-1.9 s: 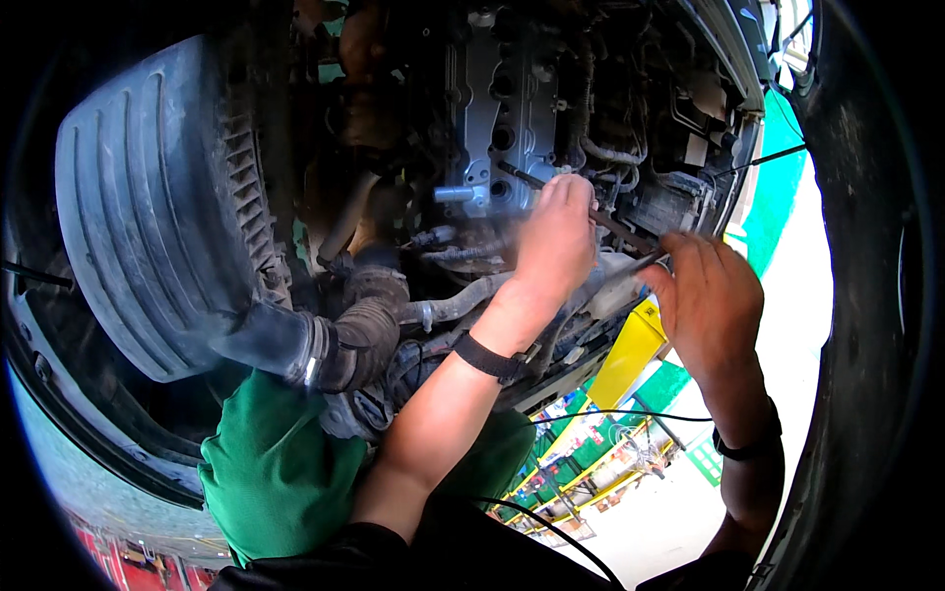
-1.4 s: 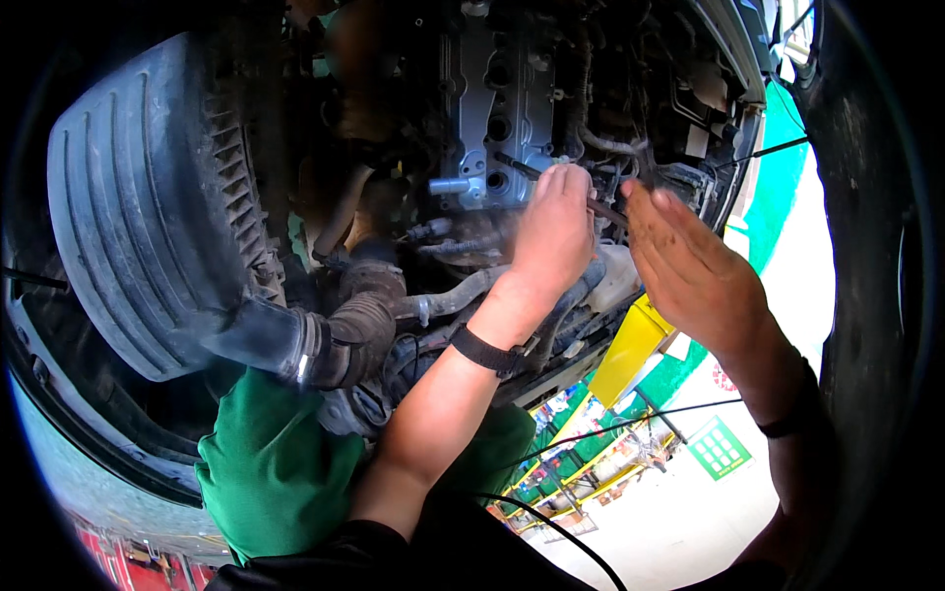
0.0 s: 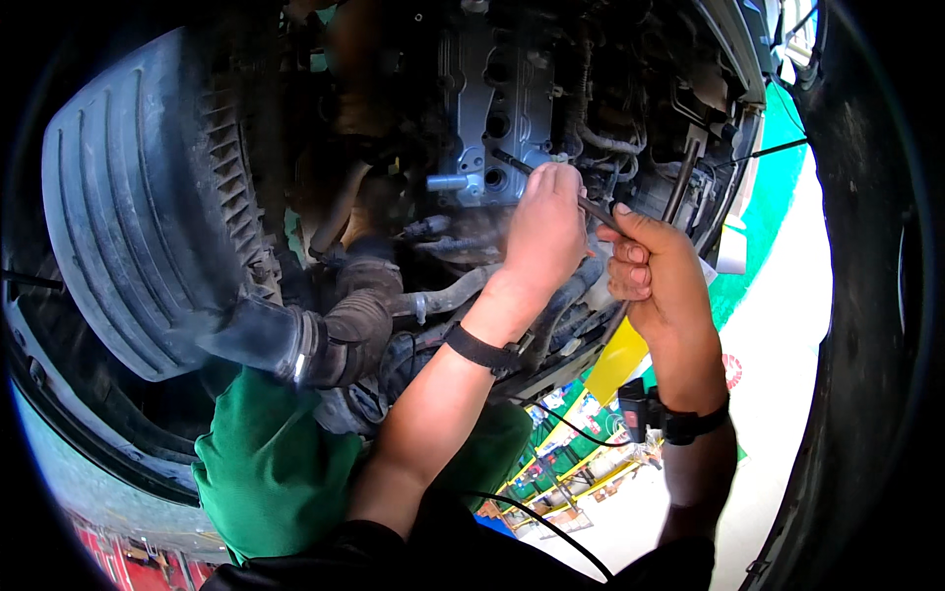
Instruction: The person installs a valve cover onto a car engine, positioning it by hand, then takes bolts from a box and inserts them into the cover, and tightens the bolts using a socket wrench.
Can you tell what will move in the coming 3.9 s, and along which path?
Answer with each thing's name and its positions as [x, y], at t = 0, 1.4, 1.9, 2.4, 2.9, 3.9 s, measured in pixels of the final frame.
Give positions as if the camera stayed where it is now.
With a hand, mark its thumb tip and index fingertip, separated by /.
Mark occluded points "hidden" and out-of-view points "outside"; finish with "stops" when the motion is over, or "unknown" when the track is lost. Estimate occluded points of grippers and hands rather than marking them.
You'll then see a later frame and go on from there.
T-handle socket wrench: [594, 208] [613, 216] [613, 150] [607, 139] [619, 125] [610, 143]
left hand: [574, 203]/[575, 188] [591, 208]/[597, 183] [589, 146]/[590, 120] [586, 132]/[583, 112] [586, 111]/[581, 98] [587, 129]/[589, 116]
right hand: [622, 204]/[613, 233] [646, 240]/[656, 257] [645, 165]/[660, 183] [634, 156]/[641, 144] [727, 151]/[725, 92] [686, 221]/[690, 181]

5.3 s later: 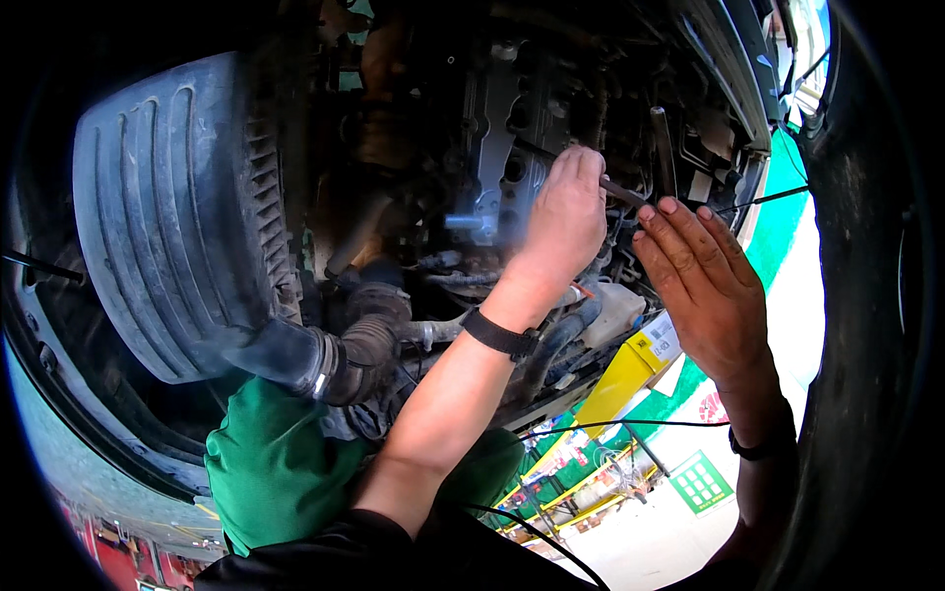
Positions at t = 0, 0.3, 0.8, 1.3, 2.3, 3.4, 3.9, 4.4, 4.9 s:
T-handle socket wrench: [614, 189] [619, 193] [618, 201] [614, 193] [601, 175] [607, 183] [576, 174] stops
right hand: [660, 267]/[642, 237] [703, 192]/[711, 177] [692, 258]/[672, 219] [622, 216]/[650, 217] [628, 172]/[638, 183] [642, 224]/[659, 206] [483, 539]/[480, 545] [423, 549]/[421, 548] [592, 490]/[604, 481]

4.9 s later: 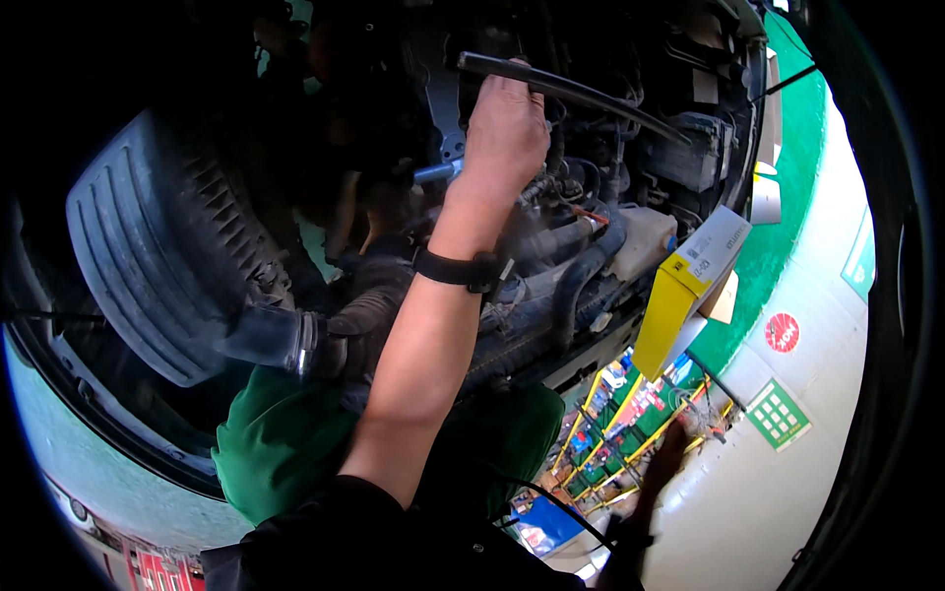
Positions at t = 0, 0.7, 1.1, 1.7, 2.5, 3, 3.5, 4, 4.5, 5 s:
T-handle socket wrench: [529, 89] [548, 88] [566, 93] [570, 88] [550, 85] [567, 91] [531, 47] [507, 101] [517, 83] [494, 81]
left hand: [546, 88]/[540, 79] [549, 102]/[543, 82] [548, 95]/[540, 81] [537, 101]/[521, 61] [498, 47]/[504, 66] [538, 99]/[533, 48] [540, 53]/[516, 75] [504, 109]/[491, 96] [514, 100]/[501, 86] [505, 87]/[488, 77]
right hand: [652, 443]/[666, 431] [563, 99]/[605, 127] [577, 84]/[592, 118] [600, 82]/[613, 125] [602, 83]/[621, 107] [626, 104]/[641, 115] [571, 215]/[577, 194] [260, 111]/[260, 95] [276, 116]/[265, 114] [222, 110]/[231, 94]

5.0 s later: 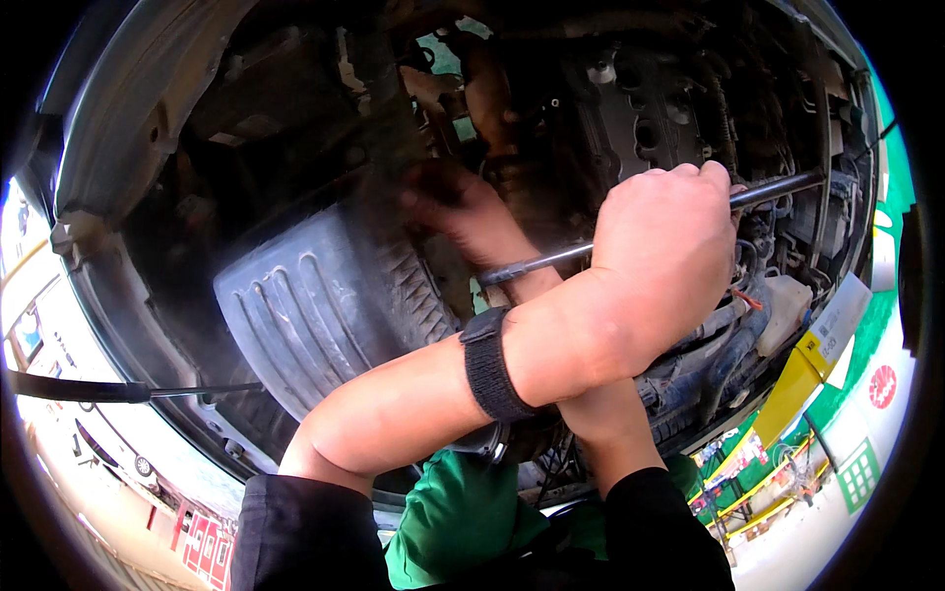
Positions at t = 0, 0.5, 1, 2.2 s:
T-handle socket wrench: [706, 211] [708, 200] [714, 252] [733, 68]
left hand: [716, 221]/[700, 205] [710, 216]/[707, 197] [713, 256]/[715, 244] [632, 264]/[618, 210]
right hand: [404, 196]/[405, 171] [400, 205]/[408, 182] [844, 348]/[829, 297] [754, 73]/[768, 122]

